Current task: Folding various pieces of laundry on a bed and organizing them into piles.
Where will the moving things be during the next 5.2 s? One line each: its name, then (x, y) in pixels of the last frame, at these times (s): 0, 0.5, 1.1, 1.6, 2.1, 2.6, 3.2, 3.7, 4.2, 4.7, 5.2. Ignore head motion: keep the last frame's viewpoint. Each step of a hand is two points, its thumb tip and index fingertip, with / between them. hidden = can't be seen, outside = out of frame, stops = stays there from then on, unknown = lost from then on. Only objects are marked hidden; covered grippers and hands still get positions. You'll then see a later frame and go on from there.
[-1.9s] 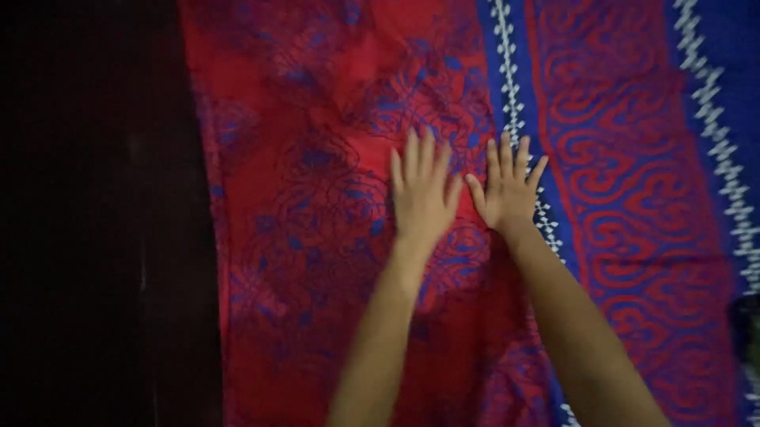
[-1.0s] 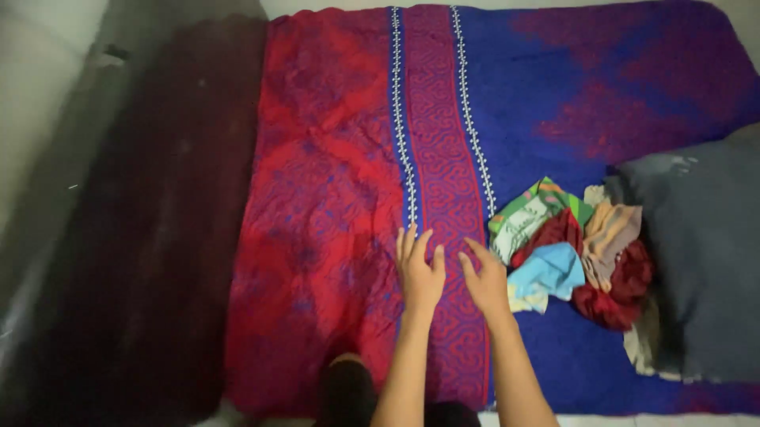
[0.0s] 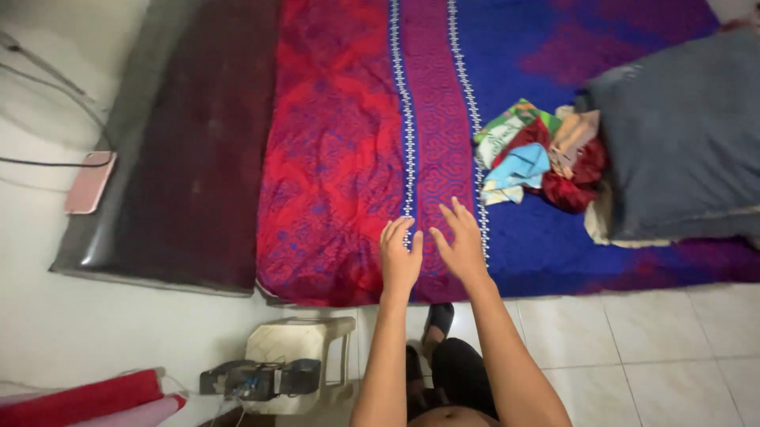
gray pillow with a pale mark on one corner: (683, 130) (683, 130) (683, 130) (683, 130) (683, 130) (667, 138) (655, 139) (643, 126) (489, 143) (399, 150) (398, 162)
left hand: (420, 233)/(413, 221) (535, 232)/(529, 217) (659, 221)/(653, 205) (688, 170)/(683, 156) (721, 112)/(714, 104) (661, 172)/(619, 179) (636, 161)/(631, 164) (680, 105)/(680, 109) (478, 121)/(479, 125) (386, 157)/(363, 155) (484, 177)/(462, 172)
right hand: (431, 229)/(438, 206) (548, 231)/(561, 209) (676, 218)/(687, 197) (722, 172)/(738, 155) (752, 121)/outside outside (723, 155)/(749, 146) (704, 145)/(705, 150) (559, 122)/(561, 122) (454, 155)/(460, 143) (510, 140)/(530, 118)

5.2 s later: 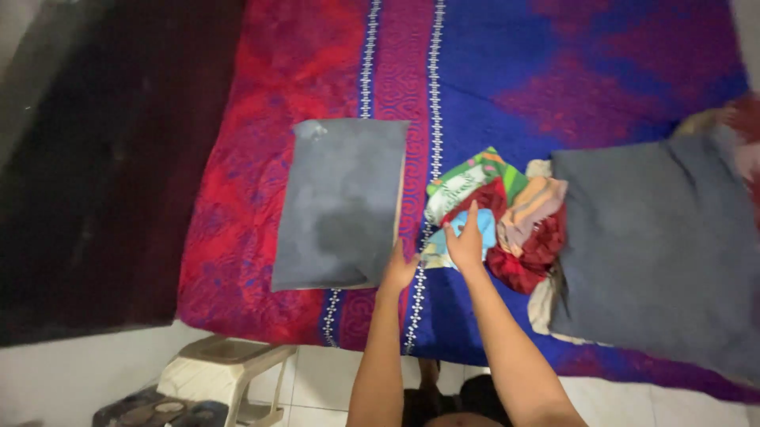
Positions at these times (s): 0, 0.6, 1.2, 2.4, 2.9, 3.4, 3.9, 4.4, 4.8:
plain gray pillow: (653, 249) (653, 249) (598, 259) (544, 206) (353, 194) (336, 213) stops
left hand: (420, 253)/(401, 238) (573, 276)/(564, 263) (592, 285)/(570, 271) (549, 180)/(530, 199) (299, 193)/(260, 196) (468, 248)/(447, 234) (609, 268)/(588, 252) (596, 272)/(573, 261) (522, 262)/(507, 255)
right hand: (447, 224)/(475, 200) (629, 280)/(652, 273) (708, 278)/(735, 270) (653, 221)/(647, 233) (422, 211)/(447, 195) (503, 234)/(509, 228) (692, 265)/(700, 265) (666, 267)/(670, 261) (570, 261)/(572, 251)

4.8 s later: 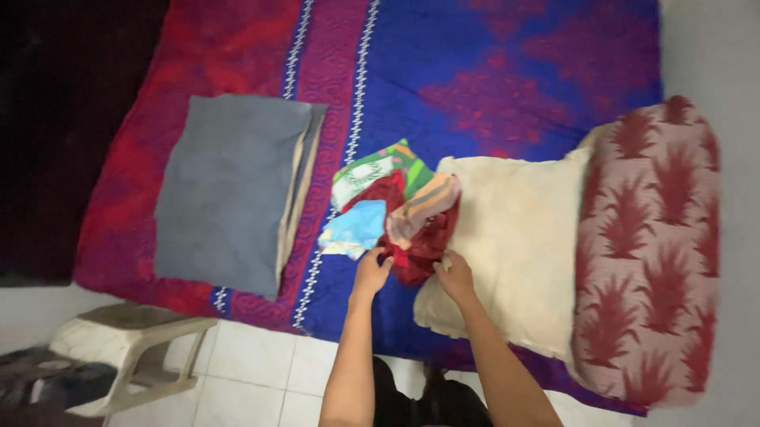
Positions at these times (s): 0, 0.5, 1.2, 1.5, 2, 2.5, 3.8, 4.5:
orange and mauve striped cloth: (423, 210) (426, 197) (427, 211) (494, 223) (498, 202) (494, 226) (382, 245) (458, 233)
left hand: (393, 257)/(385, 249) (352, 262)/(350, 257) (436, 217)/(426, 186) (467, 200)/(460, 207) (491, 144)/(489, 131) (506, 267)/(496, 178) (362, 187)/(378, 193) (420, 177)/(424, 174)
right hand: (436, 260)/(446, 250) (388, 238)/(389, 234) (470, 196)/(461, 197) (572, 191)/(570, 183) (487, 205)/(503, 185) (563, 189)/(548, 182) (423, 212)/(429, 211) (547, 236)/(547, 226)

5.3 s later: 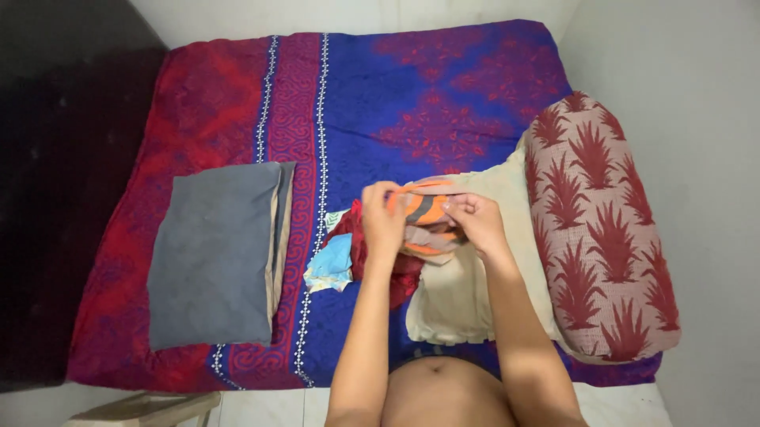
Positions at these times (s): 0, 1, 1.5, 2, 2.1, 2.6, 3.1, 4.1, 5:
orange and mauve striped cloth: (427, 219) (446, 236) (415, 238) (439, 242) (439, 247) (433, 230) (428, 236) (448, 243) (428, 247)
left hand: (400, 199)/(398, 194) (420, 201)/(425, 200) (373, 202)/(373, 201) (439, 224)/(437, 219) (437, 217)/(439, 215) (389, 193)/(394, 204) (393, 192)/(394, 194) (459, 230)/(456, 226) (408, 198)/(408, 201)
right hand: (444, 206)/(448, 202) (463, 211)/(484, 186) (466, 209)/(457, 204) (450, 203)/(439, 202) (448, 205)/(446, 202) (488, 210)/(500, 187) (454, 212)/(454, 207) (477, 191)/(479, 195) (464, 204)/(458, 209)

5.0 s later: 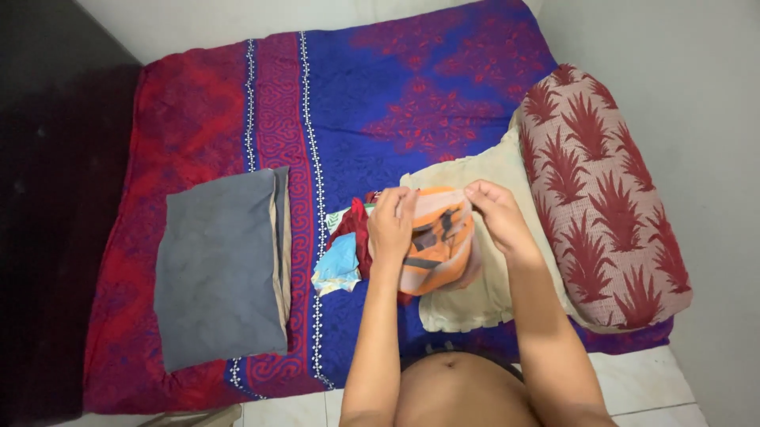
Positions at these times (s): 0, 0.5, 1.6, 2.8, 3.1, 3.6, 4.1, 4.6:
orange and mauve striped cloth: (437, 240) (470, 247) (410, 238) (468, 229) (475, 239) (417, 241) (405, 234) (419, 246)
left hand: (412, 192)/(412, 196) (469, 216)/(465, 211) (407, 190)/(413, 189) (428, 214)/(409, 195) (463, 219)/(459, 213) (418, 195)/(423, 199) (355, 188)/(369, 180) (338, 196)/(347, 199)
right hand: (468, 192)/(462, 198) (476, 184)/(473, 184) (420, 222)/(420, 209) (533, 165)/(523, 176) (480, 185)/(475, 191) (428, 223)/(443, 205) (422, 239)/(425, 239) (478, 220)/(492, 196)

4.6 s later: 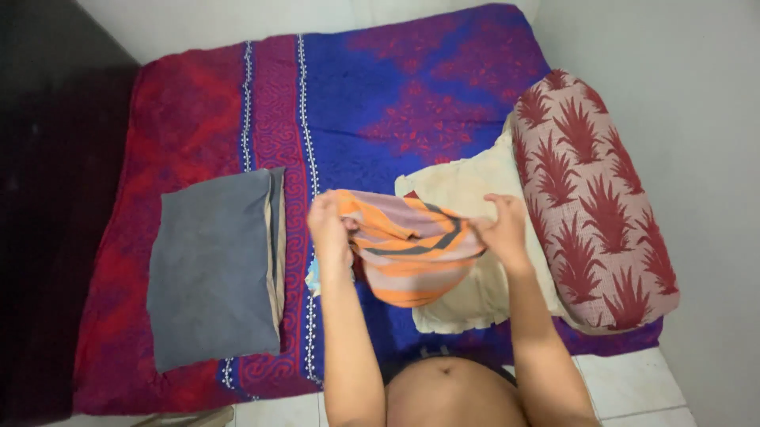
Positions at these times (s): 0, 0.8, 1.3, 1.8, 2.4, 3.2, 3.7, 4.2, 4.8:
orange and mauve striped cloth: (412, 246) (469, 223) (471, 231) (445, 233) (404, 240) (376, 249) (368, 243) (389, 256) (432, 230)
left hand: (333, 195)/(341, 198) (422, 235)/(432, 213) (469, 210)/(471, 206) (427, 202)/(422, 203) (371, 193)/(373, 202) (361, 196)/(360, 211) (341, 210)/(324, 201) (385, 230)/(390, 232) (422, 189)/(427, 189)
right hand: (471, 220)/(485, 197) (525, 171)/(514, 178) (499, 173)/(493, 186) (477, 184)/(479, 185) (421, 199)/(419, 196) (376, 224)/(380, 211) (405, 202)/(400, 209) (427, 209)/(422, 210) (470, 212)/(463, 201)

